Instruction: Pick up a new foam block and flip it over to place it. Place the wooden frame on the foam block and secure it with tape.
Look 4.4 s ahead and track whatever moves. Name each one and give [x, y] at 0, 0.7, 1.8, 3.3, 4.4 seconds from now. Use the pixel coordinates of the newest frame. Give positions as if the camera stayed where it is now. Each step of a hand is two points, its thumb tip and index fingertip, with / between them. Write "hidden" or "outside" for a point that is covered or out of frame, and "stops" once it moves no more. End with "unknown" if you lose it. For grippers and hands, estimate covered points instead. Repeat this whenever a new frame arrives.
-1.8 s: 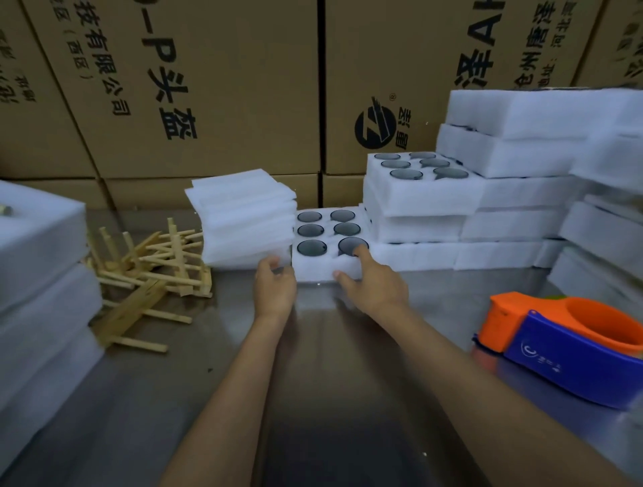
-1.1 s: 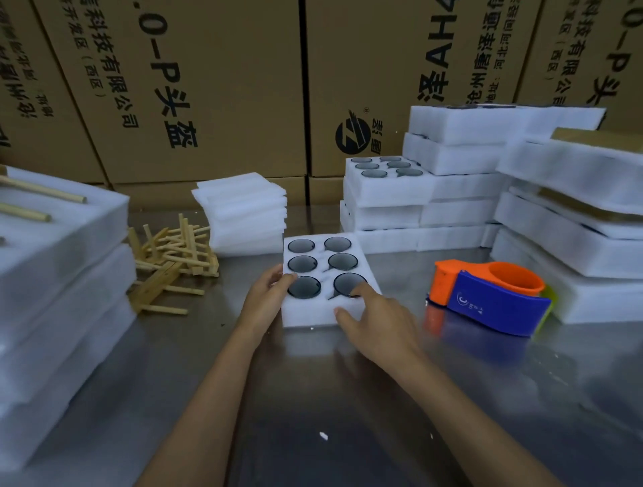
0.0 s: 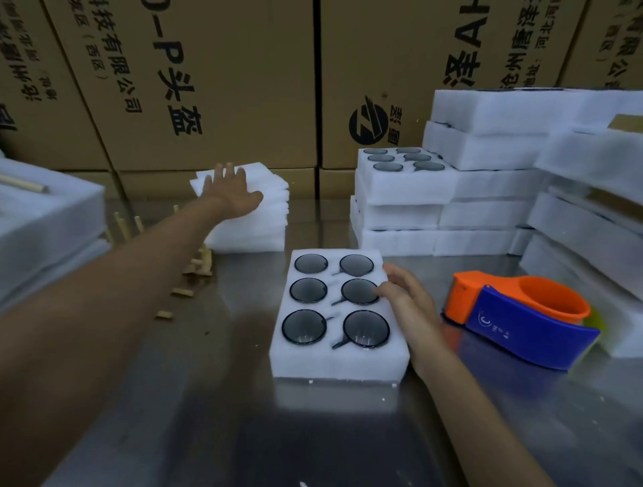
thin white foam sheet: [246, 178] [300, 184] [347, 308] stops
wooden frame with three pegs: hidden hidden [160, 273] [295, 225] [334, 279]
left hand: [255, 192]/[237, 171] [266, 240]/[286, 194] [168, 254]/[162, 258] [279, 177]/[288, 172] [385, 304]/[382, 282]
right hand: [377, 287]/[378, 266] [382, 284]/[380, 268] [365, 296]/[366, 264] [381, 283]/[373, 272] [477, 270]/[469, 260]

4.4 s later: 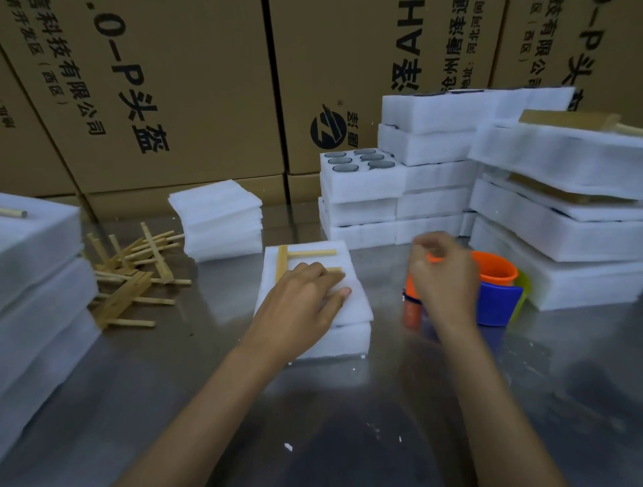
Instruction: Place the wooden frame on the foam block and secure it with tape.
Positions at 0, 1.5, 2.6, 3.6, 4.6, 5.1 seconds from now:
orange and blue tape dispenser: [482, 289] [436, 283] [445, 297] [435, 284] [434, 259] [400, 257]
left hand: [346, 286]/[344, 269] [389, 246]/[405, 245] [395, 241]/[396, 241] [353, 237]/[357, 234] [221, 235]/[213, 240] [210, 253]/[206, 257]
right hand: [421, 250]/[416, 243] [470, 254]/[467, 288] [442, 245]/[432, 273] [438, 302]/[434, 262] [454, 280]/[428, 240] [420, 272]/[388, 236]

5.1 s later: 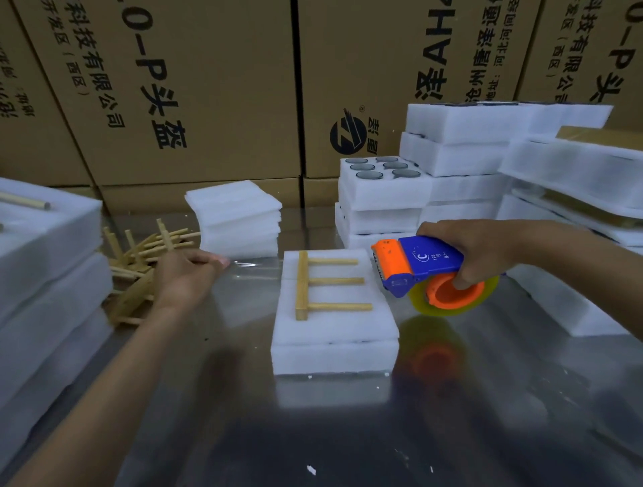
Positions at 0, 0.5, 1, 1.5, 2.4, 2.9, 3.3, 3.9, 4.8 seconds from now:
orange and blue tape dispenser: [430, 271] [430, 282] [431, 283] [441, 278] [478, 273] [484, 287] [496, 289] [491, 288] [480, 290]
left hand: [230, 256]/[226, 259] [276, 304]/[280, 305] [264, 272]/[269, 238] [353, 266]/[344, 246] [359, 269]/[360, 254] [398, 258]/[385, 289] [401, 265]/[388, 285] [423, 274]/[411, 279] [403, 276]/[405, 285]
right hand: [451, 288]/[416, 248] [449, 297]/[415, 262] [447, 298]/[413, 262] [463, 294]/[432, 261] [502, 291]/[465, 253] [505, 302]/[476, 267] [514, 303]/[482, 270] [510, 303]/[478, 269] [510, 297]/[461, 264]

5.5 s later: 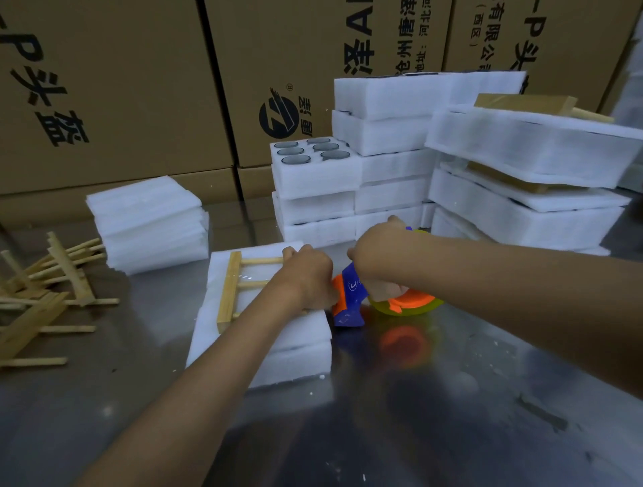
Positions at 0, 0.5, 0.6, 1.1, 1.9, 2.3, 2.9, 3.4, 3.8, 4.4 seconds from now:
white foam block with six cups: [291, 362] [291, 362] [291, 362] [291, 362] [291, 362] [291, 362] [291, 362] [262, 363] [255, 364] [235, 348]
wooden frame with three pegs: [248, 285] [248, 285] [248, 285] [248, 285] [248, 285] [248, 285] [248, 285] [224, 290] [212, 283] [186, 277]
orange and blue tape dispenser: [377, 293] [377, 295] [395, 288] [391, 251] [405, 276] stops
left hand: [324, 283]/[321, 291] [330, 269]/[333, 273] [328, 269]/[334, 278] [344, 263]/[342, 270] [346, 256]/[340, 265] [323, 239]/[314, 212] [210, 239]/[195, 213] [216, 286]/[231, 289] [205, 275]/[208, 270] [173, 271]/[181, 271]
right hand: [388, 275]/[375, 269] [376, 275]/[387, 277] [416, 282]/[409, 275] [394, 277]/[401, 230] [340, 269]/[335, 282] [327, 286]/[322, 294] [319, 283]/[337, 281] [297, 290]/[304, 281] [288, 288]/[295, 268] [254, 346]/[263, 277]

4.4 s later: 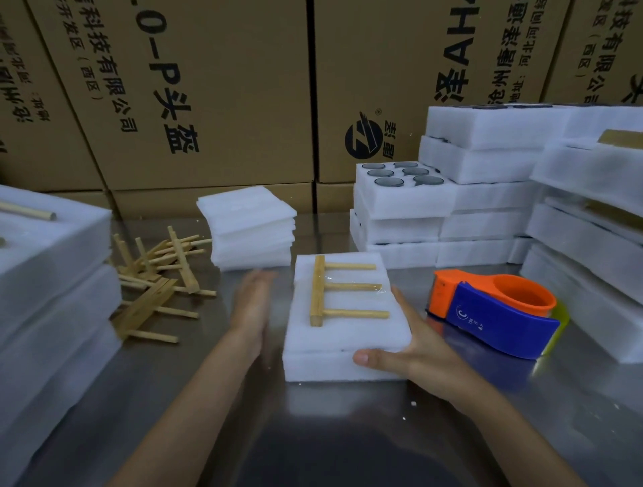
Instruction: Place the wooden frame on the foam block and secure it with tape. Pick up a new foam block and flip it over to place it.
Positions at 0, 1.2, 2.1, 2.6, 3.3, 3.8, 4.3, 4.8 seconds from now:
white foam block with six cups: [340, 357] [303, 310] [298, 249] [301, 239] [320, 226] stops
thin white foam sheet: [346, 300] [308, 265] [303, 221] [315, 213] [322, 205] stops
wooden frame with three pegs: [340, 287] [303, 255] [304, 216] [318, 210] [321, 201] stops
stack of white foam sheets: [248, 228] [236, 224] [234, 214] [233, 214] [234, 214] [246, 229] [248, 235] [248, 235]
white foam block with six cups: [403, 189] [403, 189] [403, 189] [403, 189] [403, 189] [403, 189] [395, 187] [370, 177]
thin white foam sheet: [244, 206] [232, 204] [229, 195] [228, 195] [229, 196] [242, 210] stops
left hand: [273, 274]/[278, 275] [217, 262]/[194, 254] [235, 244]/[198, 234] [236, 249]/[214, 232] [203, 230]/[220, 234] [200, 237]/[213, 243] [374, 220]/[362, 177] [366, 210]/[355, 189]
right hand: [353, 359]/[360, 292] [316, 327]/[340, 256] [316, 254]/[320, 216] [313, 244]/[308, 214] [266, 244]/[277, 237] [298, 255]/[293, 259] [419, 208]/[415, 179] [405, 220]/[395, 185]

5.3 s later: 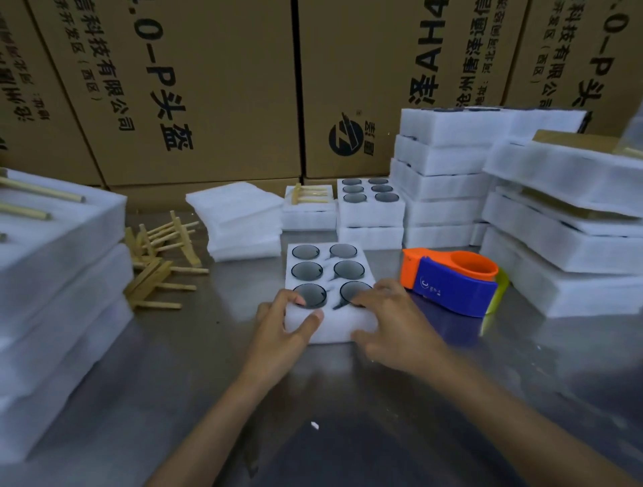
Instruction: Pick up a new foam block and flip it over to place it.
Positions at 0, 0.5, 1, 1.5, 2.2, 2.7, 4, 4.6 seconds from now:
white foam block with six cups: [329, 289] [344, 321] stops
thin white foam sheet: [234, 202] [242, 198] [262, 179] [342, 276] stops
wooden frame with three pegs: [158, 285] [158, 285] [158, 285] [158, 285] [168, 288] [238, 298] [333, 229] [343, 265]
left hand: [321, 315]/[309, 306] [252, 222]/[230, 191] [233, 211]/[247, 189] [329, 312]/[333, 276] [207, 291]/[196, 291] [251, 324]/[217, 291] [323, 258]/[355, 246] [309, 283]/[340, 246]
right hand: [351, 333]/[345, 307] [381, 276]/[367, 276] [386, 279]/[371, 279] [392, 279]/[375, 277] [365, 284]/[365, 264] stops

